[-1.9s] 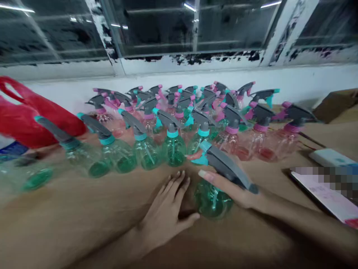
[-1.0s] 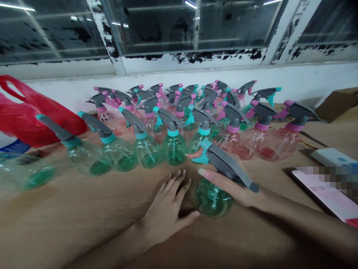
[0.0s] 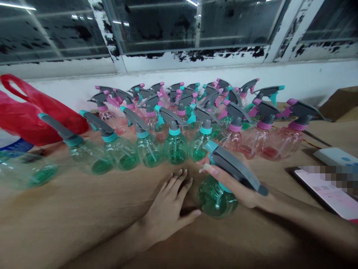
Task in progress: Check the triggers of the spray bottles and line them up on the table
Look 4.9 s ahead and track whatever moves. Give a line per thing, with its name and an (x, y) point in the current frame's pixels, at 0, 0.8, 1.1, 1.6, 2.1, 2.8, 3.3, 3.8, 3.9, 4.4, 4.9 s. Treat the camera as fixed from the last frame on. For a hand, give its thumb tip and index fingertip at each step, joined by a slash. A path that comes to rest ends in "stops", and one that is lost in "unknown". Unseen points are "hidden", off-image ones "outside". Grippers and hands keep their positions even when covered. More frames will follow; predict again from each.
right hand: (206, 168)/(204, 175) (203, 171)/(196, 158) (201, 171)/(196, 158) (202, 172)/(196, 159) (202, 172)/(199, 167) (201, 173)/(195, 159) (201, 172)/(193, 157) (201, 173)/(195, 157) (201, 173)/(196, 158) (205, 172)/(202, 174) (202, 172)/(195, 158)

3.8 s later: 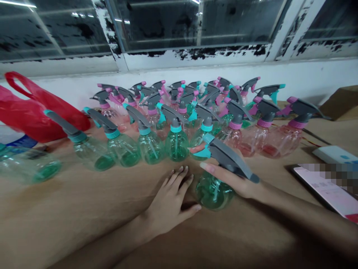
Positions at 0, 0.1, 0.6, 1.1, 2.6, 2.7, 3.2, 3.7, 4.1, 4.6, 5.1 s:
green spray bottle with grey and teal trigger: (216, 180) (216, 180) (221, 184) (217, 179) (219, 180) (221, 181) (218, 182) (190, 194) (83, 245) (23, 203) (44, 170)
green spray bottle with grey and teal trigger: (87, 146) (87, 146) (87, 146) (87, 146) (87, 146) (87, 146) (87, 146) (87, 146) (87, 146) (87, 146) (86, 154)
left hand: (200, 208)/(193, 177) (200, 208)/(193, 178) (200, 208)/(193, 176) (200, 208)/(194, 178) (200, 207)/(194, 176) (199, 207)/(195, 177) (196, 209)/(195, 177) (202, 225)/(182, 178) (128, 252)/(107, 219) (47, 209)/(17, 198) (59, 179)/(39, 166)
right hand: (202, 168)/(196, 153) (202, 167)/(196, 153) (205, 167)/(202, 169) (202, 167)/(196, 154) (205, 164)/(199, 162) (205, 164)/(204, 168) (203, 168)/(197, 155) (171, 182)/(168, 165) outside/(46, 211) (10, 159)/(29, 138) (57, 138)/(66, 125)

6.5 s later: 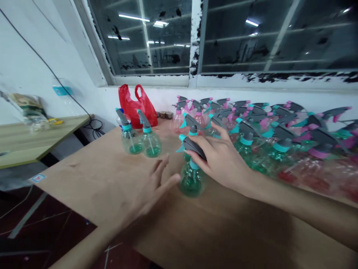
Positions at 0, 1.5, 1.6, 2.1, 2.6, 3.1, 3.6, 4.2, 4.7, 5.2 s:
green spray bottle with grey and teal trigger: (192, 170) (303, 199) (304, 201) (308, 203) (304, 202) (303, 202) (304, 202) (306, 202) (302, 198) (300, 198)
left hand: (177, 175)/(172, 156) (262, 225)/(259, 183) (262, 224)/(259, 185) (264, 224)/(259, 186) (266, 224)/(261, 186) (267, 224)/(261, 188) (265, 222)/(257, 189) (264, 224)/(256, 190) (266, 222)/(260, 189) (267, 221)/(262, 189)
right hand: (191, 152)/(189, 140) (303, 180)/(291, 167) (302, 181)/(289, 167) (307, 182)/(315, 186) (302, 182)/(292, 166) (302, 182)/(291, 166) (302, 183)/(292, 166) (307, 181)/(297, 173) (302, 178)/(290, 165) (301, 183)/(296, 176)

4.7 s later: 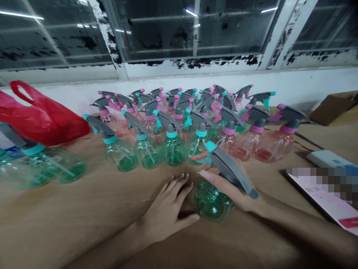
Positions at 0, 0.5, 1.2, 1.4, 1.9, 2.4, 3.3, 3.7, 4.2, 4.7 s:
right hand: (201, 176)/(196, 161) (201, 180)/(200, 173) (202, 176)/(201, 173) (203, 178)/(199, 174) (200, 180)/(194, 162) (202, 181)/(193, 171) (200, 183)/(191, 164) (200, 183)/(191, 164) (200, 189)/(194, 169) (199, 185)/(194, 173)

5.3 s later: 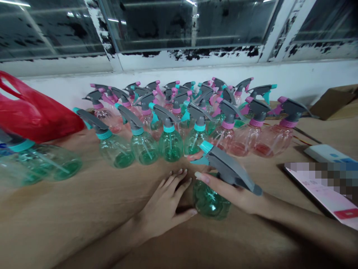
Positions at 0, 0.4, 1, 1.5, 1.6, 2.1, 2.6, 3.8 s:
green spray bottle with grey and teal trigger: (215, 186) (214, 186) (214, 187) (214, 186) (216, 186) (215, 187) (215, 187) (195, 191)
left hand: (195, 212)/(191, 179) (195, 213)/(192, 180) (195, 212)/(191, 179) (195, 211)/(191, 179) (195, 211)/(190, 179) (194, 212)/(191, 179) (195, 212)/(191, 180) (197, 228)/(187, 178)
right hand: (198, 178)/(191, 161) (197, 178)/(190, 161) (198, 178)/(191, 162) (199, 180)/(192, 162) (201, 185)/(195, 164) (200, 177)/(193, 162) (201, 174)/(192, 160) (184, 176)/(178, 160)

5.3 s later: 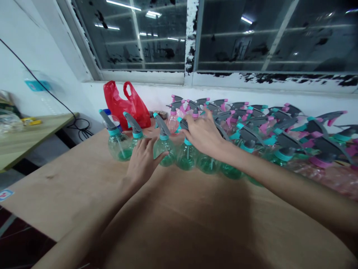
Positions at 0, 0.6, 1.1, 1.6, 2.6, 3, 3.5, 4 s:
green spray bottle with grey and teal trigger: (187, 148) (213, 193) (268, 206) (306, 215) (327, 221) (330, 222) (326, 221) (325, 221)
left hand: (167, 151)/(160, 139) (198, 204)/(191, 177) (281, 243)/(258, 192) (327, 263)/(292, 198) (272, 243)/(261, 200) (272, 242)/(262, 200) (270, 238)/(262, 200) (270, 238)/(263, 200)
right hand: (185, 129)/(187, 121) (210, 171)/(207, 156) (305, 247)/(283, 180) (325, 206)/(309, 184) (327, 201)/(311, 194) (326, 200)/(310, 186) (321, 200)/(302, 184) (319, 200)/(298, 184)

